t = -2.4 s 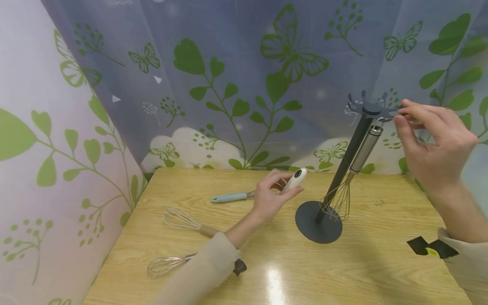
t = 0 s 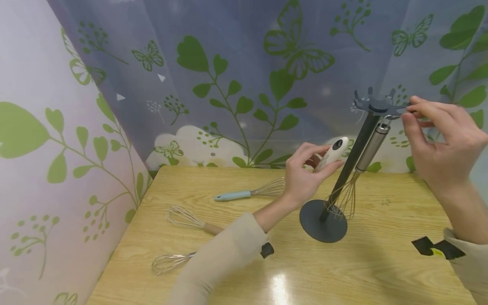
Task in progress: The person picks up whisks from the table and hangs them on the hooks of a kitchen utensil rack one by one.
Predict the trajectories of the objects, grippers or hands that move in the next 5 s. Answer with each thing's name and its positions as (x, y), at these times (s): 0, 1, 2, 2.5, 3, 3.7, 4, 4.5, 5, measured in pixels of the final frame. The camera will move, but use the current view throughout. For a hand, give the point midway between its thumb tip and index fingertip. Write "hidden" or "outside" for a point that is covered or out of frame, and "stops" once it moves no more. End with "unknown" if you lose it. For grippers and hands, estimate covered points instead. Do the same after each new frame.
white-handled whisk: (323, 164) (331, 150) (339, 139) stops
left hand: (332, 157) (339, 144) (350, 132) stops

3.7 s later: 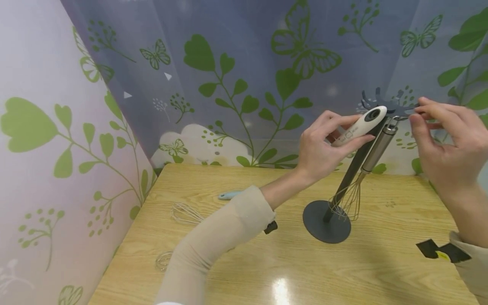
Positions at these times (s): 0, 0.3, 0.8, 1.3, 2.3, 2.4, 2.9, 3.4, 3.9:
white-handled whisk: (345, 137) (344, 138) (345, 138) (346, 138) (351, 145) (352, 145) (353, 152) (354, 158) (354, 165)

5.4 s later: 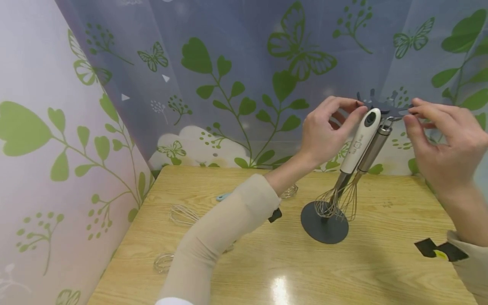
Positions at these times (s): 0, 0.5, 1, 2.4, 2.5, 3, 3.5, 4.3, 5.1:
dark grey utensil rack: (351, 167) (350, 166) (347, 167) (338, 167) (337, 167) (334, 168) stops
left hand: (356, 113) (356, 113) (354, 114) (345, 119) stops
right hand: (403, 106) (402, 106) (402, 109) (384, 107) (382, 106) (379, 105) (380, 103) (377, 113) (365, 116)

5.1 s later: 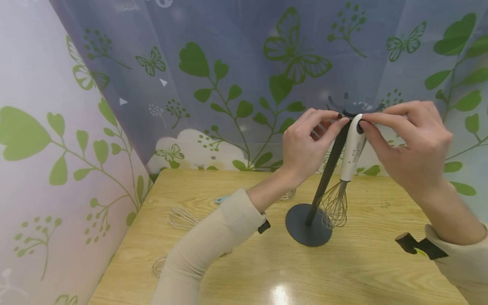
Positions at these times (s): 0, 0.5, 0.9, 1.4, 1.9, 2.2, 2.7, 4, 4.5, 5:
left hand: (337, 123) (337, 123) (325, 129) (307, 149) (293, 167) (286, 174) (269, 189) (236, 227) (226, 241) (221, 245)

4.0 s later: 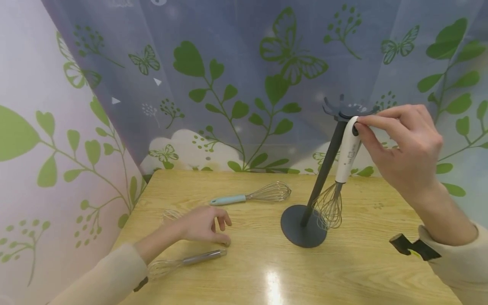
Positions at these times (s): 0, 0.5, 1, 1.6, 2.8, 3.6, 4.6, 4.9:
slim steel-handled whisk: (185, 261) (185, 261) (185, 261) (188, 261) (190, 263) (202, 264) (217, 259) (221, 258)
left hand: (231, 229) (221, 243) (216, 248) (215, 253) (216, 256) (229, 254) (240, 245) (243, 243)

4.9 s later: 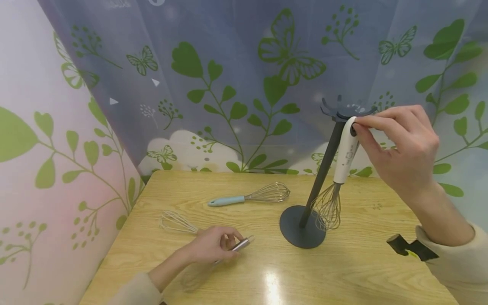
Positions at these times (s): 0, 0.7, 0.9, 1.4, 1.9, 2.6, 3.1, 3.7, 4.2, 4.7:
slim steel-handled whisk: (219, 259) (234, 251) (239, 249) (254, 238) (267, 228) (277, 219) (285, 210) (290, 197) (295, 187) (300, 177)
left hand: (242, 244) (252, 232) (257, 229) (268, 217) (277, 208) (284, 199) (291, 190) (294, 178) (301, 171) (305, 161)

